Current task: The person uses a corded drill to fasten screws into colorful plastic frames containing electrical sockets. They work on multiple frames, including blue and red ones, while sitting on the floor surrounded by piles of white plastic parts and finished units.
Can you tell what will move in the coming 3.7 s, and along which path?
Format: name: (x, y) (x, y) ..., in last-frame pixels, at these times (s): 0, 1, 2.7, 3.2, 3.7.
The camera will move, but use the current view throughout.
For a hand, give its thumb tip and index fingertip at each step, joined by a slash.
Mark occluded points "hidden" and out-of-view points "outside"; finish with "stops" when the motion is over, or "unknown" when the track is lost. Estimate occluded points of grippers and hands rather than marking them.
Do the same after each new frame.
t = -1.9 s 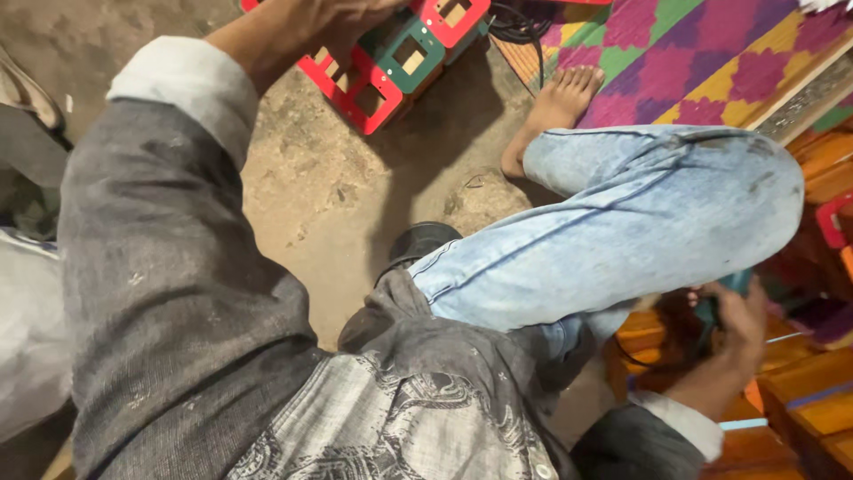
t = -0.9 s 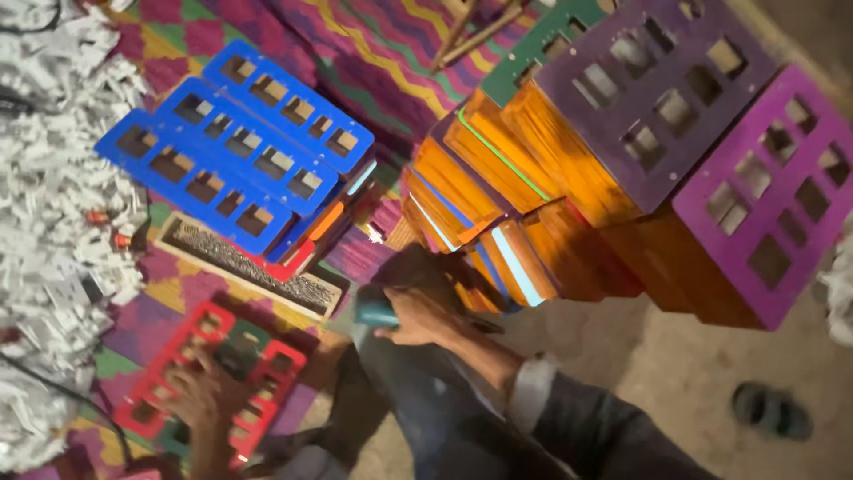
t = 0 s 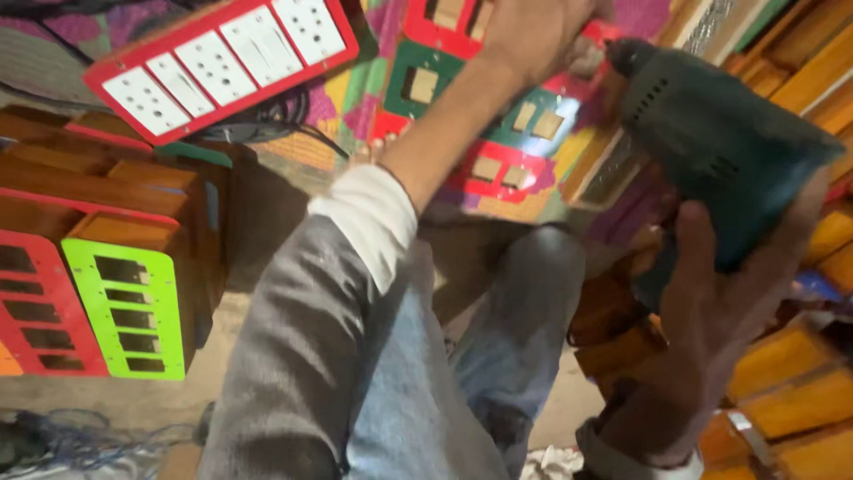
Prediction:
teal corded drill: (726, 157) (732, 137) (678, 209) (668, 199) (661, 200)
right hand: (690, 225)/(802, 178) (705, 220)/(820, 168) (653, 267)/(748, 229) (648, 261)/(743, 223) (638, 270)/(729, 238)

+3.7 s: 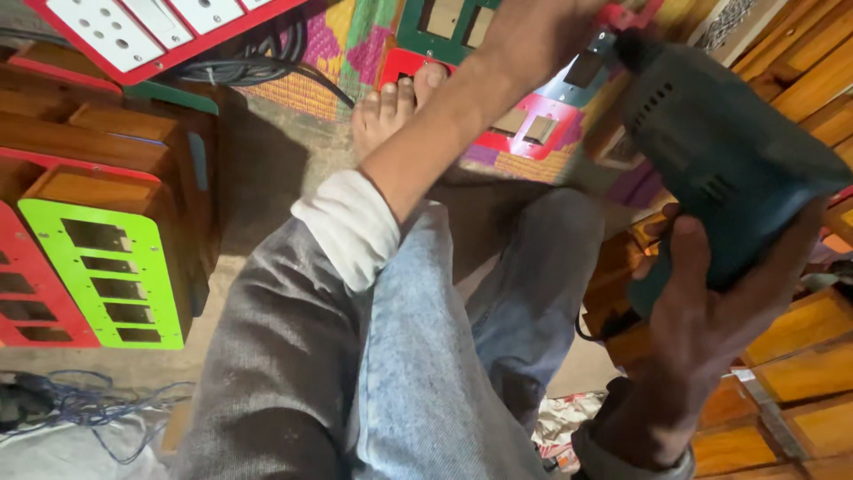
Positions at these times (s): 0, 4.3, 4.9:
teal corded drill: (722, 157) (656, 222) (653, 224)
left hand: (588, 23)/(603, 11) (580, 79)/(580, 77) unknown
right hand: (687, 238)/(801, 203) (634, 278)/(728, 246) (631, 283)/(722, 258)

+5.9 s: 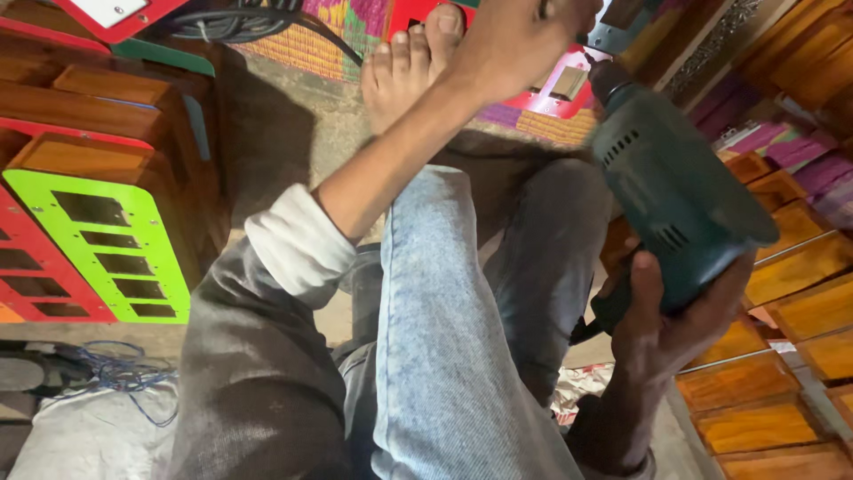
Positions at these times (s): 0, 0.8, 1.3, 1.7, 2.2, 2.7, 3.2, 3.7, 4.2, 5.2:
teal corded drill: (673, 197) (678, 219) (622, 241) (619, 237) (615, 235) (613, 238) (631, 248) (516, 204) (505, 201) (518, 202)
left hand: (574, 4)/(582, 2) (582, 61)/(586, 54) (593, 54)/(602, 53) (588, 54)/(610, 42) (608, 69)/(619, 56) (549, 101)/(557, 90) (549, 117)/(575, 81) (348, 72)/(345, 58) (403, 88)/(382, 58) (427, 82)/(430, 50)
right hand: (645, 257)/(740, 219) (645, 274)/(727, 246) (600, 293)/(651, 260) (597, 293)/(659, 261) (592, 289)/(655, 259) (593, 285)/(640, 259) (606, 310)/(672, 283) (516, 281)/(568, 236) (512, 282)/(558, 236) (527, 284)/(559, 232)

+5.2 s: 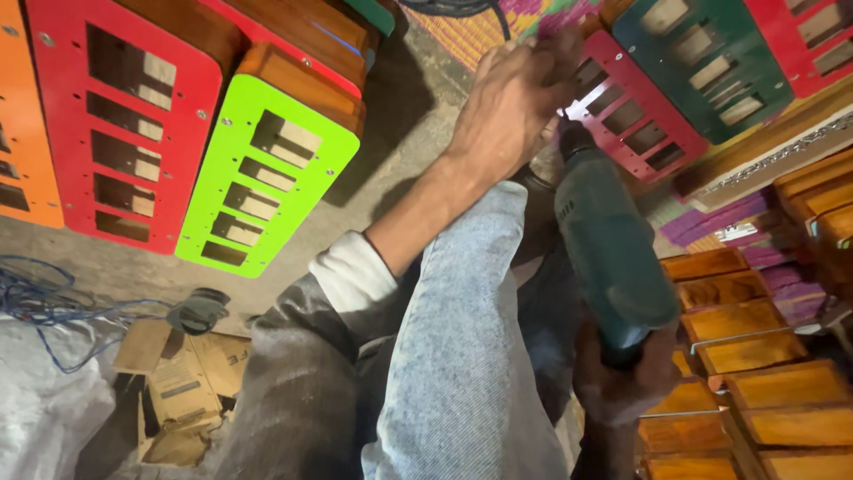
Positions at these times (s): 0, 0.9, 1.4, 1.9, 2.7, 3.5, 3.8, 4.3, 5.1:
teal corded drill: (613, 251) (610, 246) (681, 222) (674, 212) (683, 210) (690, 212) (687, 211) (701, 208) (725, 207)
left hand: (553, 117)/(573, 92) (544, 121)/(566, 99) (551, 116)/(560, 98) (555, 110)/(567, 91) (582, 88)/(577, 70) (591, 97)/(578, 83) (562, 35)/(569, 48) (607, 60)/(618, 47) (608, 64)/(597, 54)
right hand: (595, 323)/(654, 288) (580, 307)/(657, 281) (637, 278)/(703, 254) (633, 272)/(715, 242) (643, 268)/(714, 241) (648, 276)/(728, 247) (643, 268)/(728, 244) (647, 263)/(744, 245) (672, 275)/(795, 248)

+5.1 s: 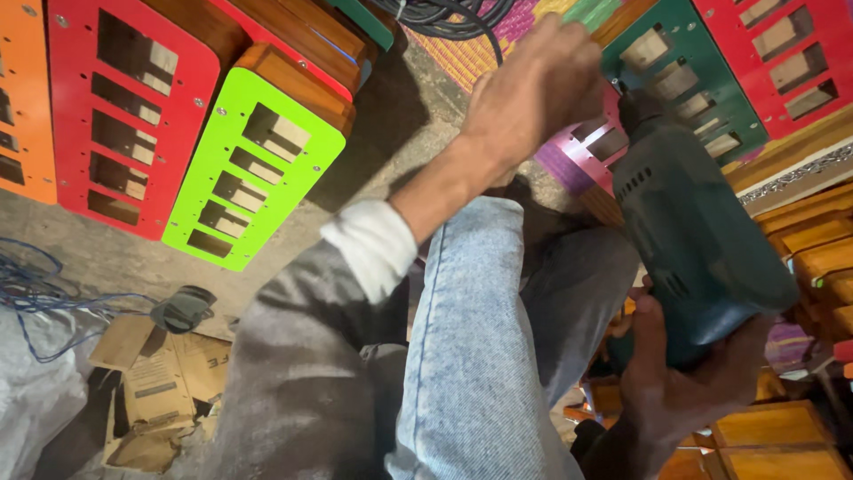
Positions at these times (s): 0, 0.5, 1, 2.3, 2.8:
teal corded drill: (696, 233) (693, 229) (695, 240) (796, 201) (803, 196)
left hand: (590, 92)/(580, 82) (568, 40)/(570, 68) (616, 77)/(620, 75) (670, 46)/(691, 14) (687, 35)/(696, 12)
right hand: (645, 297)/(761, 276) (639, 289)/(742, 270) (640, 297)/(751, 273) (729, 282)/(850, 253) (748, 271)/(851, 246)

